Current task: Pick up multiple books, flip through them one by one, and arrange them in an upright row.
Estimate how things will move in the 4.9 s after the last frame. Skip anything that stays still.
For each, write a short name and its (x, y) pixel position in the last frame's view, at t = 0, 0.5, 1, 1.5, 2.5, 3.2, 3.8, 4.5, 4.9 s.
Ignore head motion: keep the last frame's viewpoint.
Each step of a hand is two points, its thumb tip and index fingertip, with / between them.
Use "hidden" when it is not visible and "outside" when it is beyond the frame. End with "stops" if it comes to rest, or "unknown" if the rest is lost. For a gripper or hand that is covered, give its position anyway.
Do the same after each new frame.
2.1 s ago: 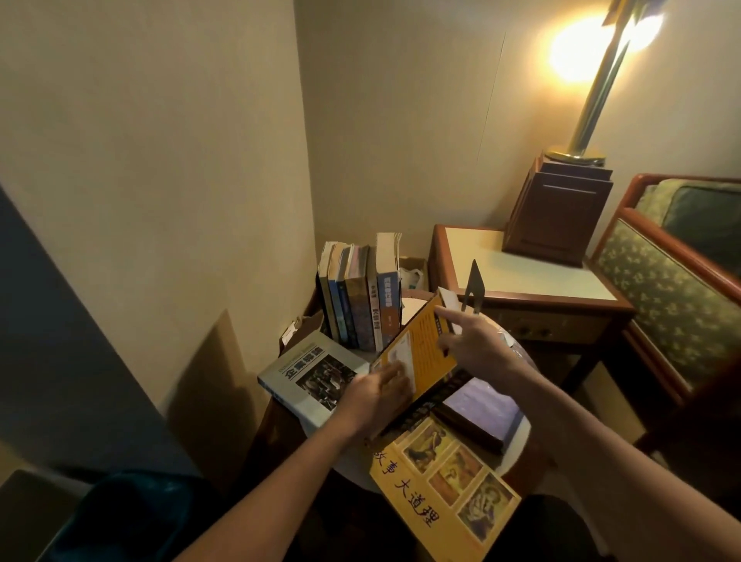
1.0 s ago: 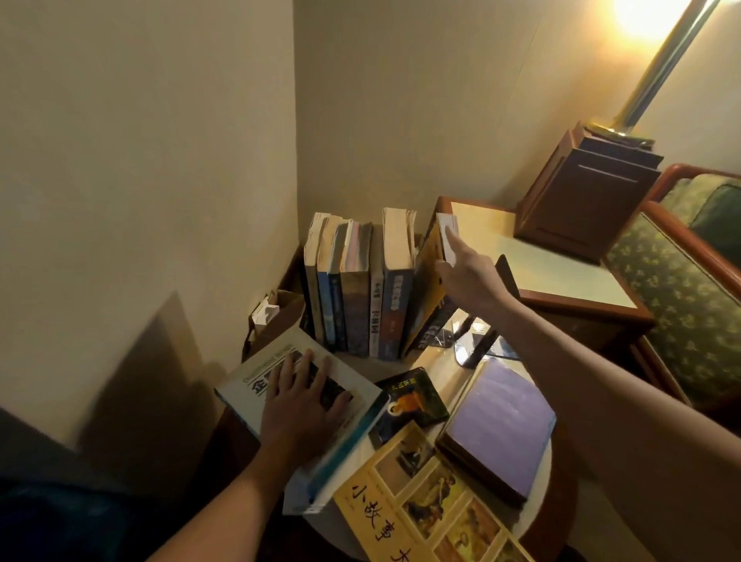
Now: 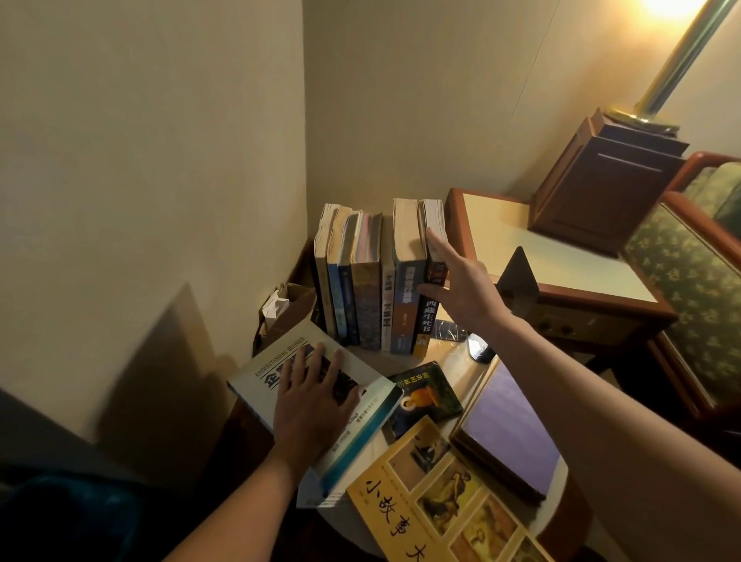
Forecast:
white book with cover photo and teal stripe: (316, 394) (316, 395) (309, 401) (298, 391) (409, 441) (434, 445) (443, 438) (485, 414) (525, 341)
left hand: (360, 388)/(340, 346) (357, 385)/(336, 349) (316, 397)/(263, 364) (275, 370)/(261, 342) (367, 389)/(353, 293) (374, 384)/(382, 355) (474, 435)/(449, 383) (514, 467)/(477, 414) (379, 422)/(359, 397)
right hand: (424, 289)/(434, 227) (419, 326)/(476, 266) (347, 417)/(356, 368) (329, 425)/(331, 373) (427, 379)/(453, 300) (443, 352)/(435, 328) (457, 355)/(435, 323) (542, 403)/(533, 353) (571, 328)/(568, 280)

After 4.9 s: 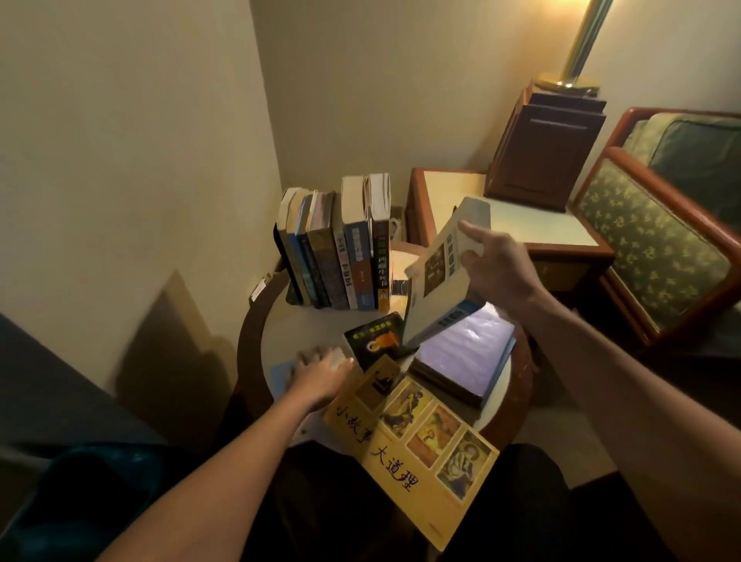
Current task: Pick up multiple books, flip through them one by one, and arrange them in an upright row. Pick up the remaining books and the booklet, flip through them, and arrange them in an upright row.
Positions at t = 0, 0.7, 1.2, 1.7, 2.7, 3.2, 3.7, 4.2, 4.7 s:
white book with cover photo and teal stripe: (446, 272) (402, 240) (394, 239) (396, 245) stops
yellow book with four pictures: (417, 446) (417, 446) (417, 446) (417, 446) (417, 446) (392, 446) (393, 453) (406, 418) (393, 386)
left hand: (346, 359)/(332, 346) (345, 350)/(335, 323) (344, 342)/(337, 318) (344, 349)/(335, 319) (372, 451)/(336, 401) (377, 450)/(345, 404) (379, 459)/(343, 400) (368, 397)/(347, 372) (363, 346)/(376, 311)
right hand: (467, 251)/(465, 217) (396, 207)/(391, 192) (383, 258)/(396, 205) (390, 293)/(413, 236) (382, 481)/(404, 401) (375, 473)/(402, 396) (398, 437)/(400, 386) (411, 395)/(410, 349) (430, 362)/(435, 326)

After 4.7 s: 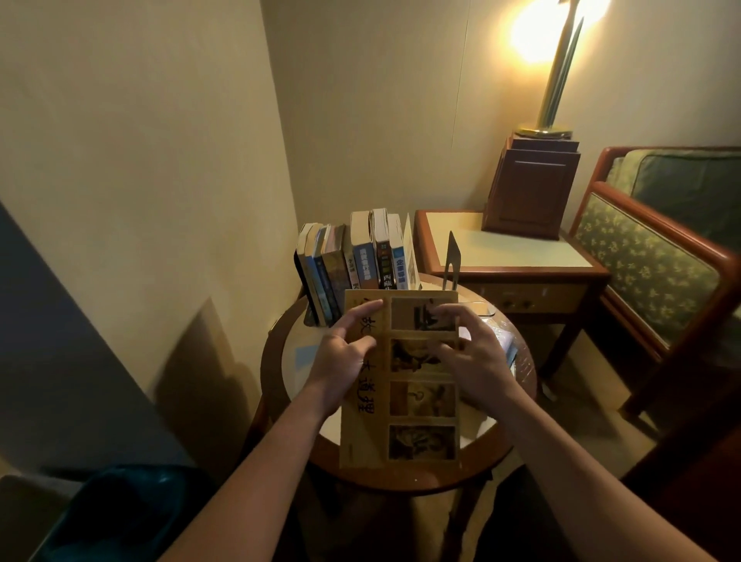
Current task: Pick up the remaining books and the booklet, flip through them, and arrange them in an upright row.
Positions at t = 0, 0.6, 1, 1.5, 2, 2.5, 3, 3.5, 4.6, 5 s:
yellow book with four pictures: (401, 379) (398, 381) (413, 385) (447, 335) (449, 257) (413, 263) stops
thick purple book with blue spine: (500, 348) (500, 348) (500, 348) (500, 348) (500, 348) (500, 348) (500, 348) (500, 348) (472, 352) (474, 354)
left hand: (371, 333)/(381, 303) (380, 347)/(400, 323) (404, 356)/(418, 318) (417, 351)/(397, 314) (357, 379)/(338, 350) (354, 374)/(338, 349) (353, 373)/(339, 346) (351, 370)/(325, 343) (478, 362)/(454, 331) (480, 363)/(458, 336)
right hand: (429, 344)/(431, 313) (433, 345)/(417, 332) (436, 344)/(418, 329) (472, 305)/(457, 283) (474, 226)/(465, 211) (405, 246)/(401, 222) (406, 269)/(409, 227) (432, 330)/(429, 304) (481, 347)/(505, 323) (484, 341)/(509, 316)

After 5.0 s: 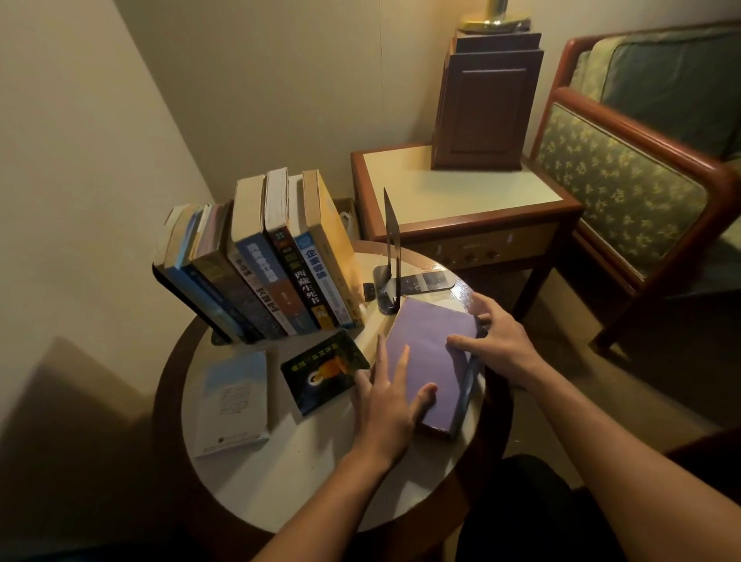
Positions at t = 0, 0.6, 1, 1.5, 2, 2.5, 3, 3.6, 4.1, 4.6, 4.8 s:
thick purple book with blue spine: (431, 362) (396, 388) (369, 411) (362, 426) (356, 433) (372, 429) (402, 307) (377, 263) (361, 264) stops
left hand: (438, 386)/(408, 339) (366, 374)/(333, 336) (328, 381)/(328, 364) (305, 385)/(315, 371) (269, 375)/(309, 375) (250, 382)/(270, 381) (262, 410)/(240, 374) (266, 400)/(240, 369) (269, 401)/(239, 370) (266, 406)/(223, 378) (260, 411)/(198, 394)
right hand: (442, 339)/(472, 294) (397, 405)/(401, 331) (350, 397)/(339, 382) (320, 372)/(310, 354) (278, 452)/(299, 357) (342, 418)/(322, 388) (385, 280)/(370, 259) (341, 229)/(337, 205) (334, 238)/(338, 216) (346, 365)/(355, 335) (336, 402)/(338, 370)

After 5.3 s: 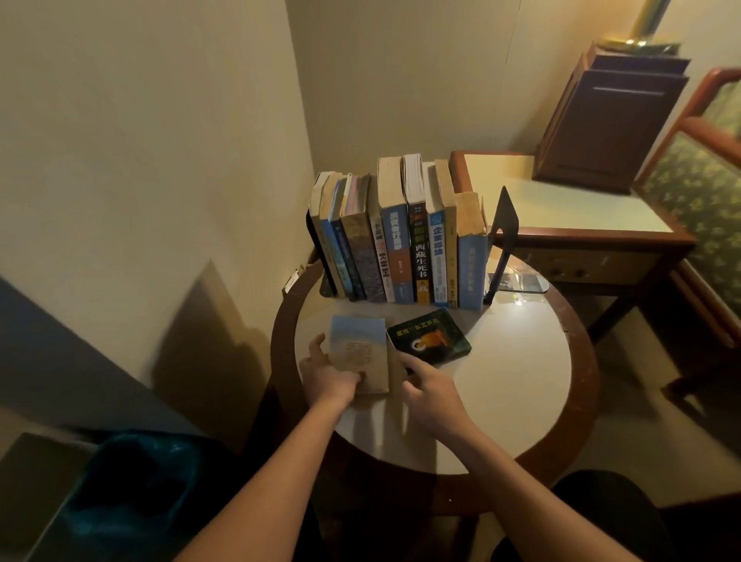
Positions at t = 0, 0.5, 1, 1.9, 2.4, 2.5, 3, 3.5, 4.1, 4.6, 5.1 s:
light blue and white booklet: (359, 353) (383, 343) (452, 347) (497, 248) (488, 267) stops
small dark booklet with Buddha picture: (430, 340) (430, 340) (430, 340) (430, 340) (430, 340) (430, 340) (463, 338) (467, 357) (470, 348) (453, 359) (499, 363)
left hand: (360, 373)/(325, 335) (379, 363)/(363, 307) (434, 378)/(451, 345) (416, 346)/(389, 312) (416, 345)/(387, 311) (416, 344)/(388, 311) (414, 344)/(386, 310) (434, 376)/(422, 338) (435, 366)/(438, 333) (444, 346)/(433, 305) (479, 353)/(489, 330)
right hand: (403, 381)/(397, 349) (411, 334)/(407, 309) (485, 345)/(476, 325) (506, 251)/(499, 224) (489, 277)/(489, 245) (488, 285)/(489, 255) (457, 364)/(479, 315) (460, 366)/(471, 341) (487, 347)/(479, 324) (449, 357)/(446, 329) (501, 348)/(499, 318)

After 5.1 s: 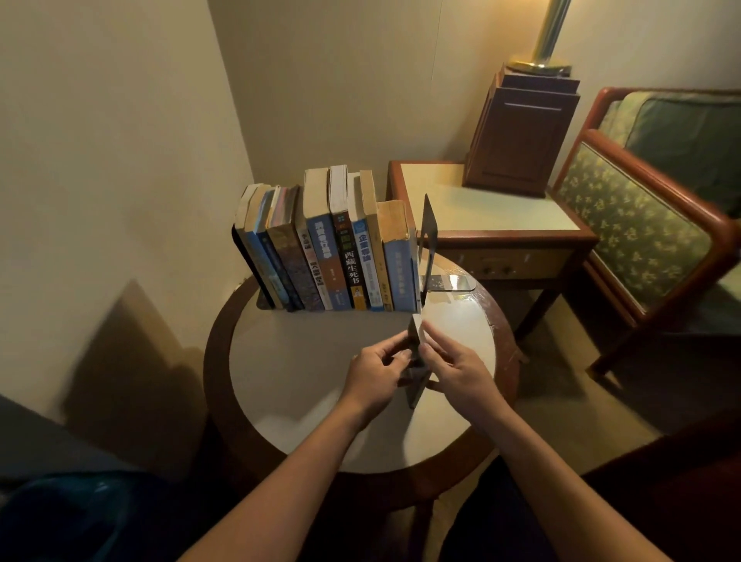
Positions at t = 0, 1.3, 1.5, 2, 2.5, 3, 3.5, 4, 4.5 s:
small dark booklet with Buddha picture: (417, 359) (418, 266) (419, 271) (418, 274) (417, 288) stops
left hand: (405, 351)/(414, 329) (356, 355)/(331, 322) (356, 355)/(331, 322) (354, 354)/(330, 320) (285, 266)/(229, 261) (290, 236)/(245, 243) (296, 237)/(243, 242) (286, 222)/(240, 230) (294, 226)/(242, 225)
right hand: (423, 345)/(421, 318) (409, 276)/(409, 259) (424, 284)/(414, 245) (420, 279)/(414, 251) (321, 218)/(316, 212) (246, 203)/(256, 187) (242, 203)/(255, 168) (243, 214)/(251, 176) (240, 215)/(244, 174)

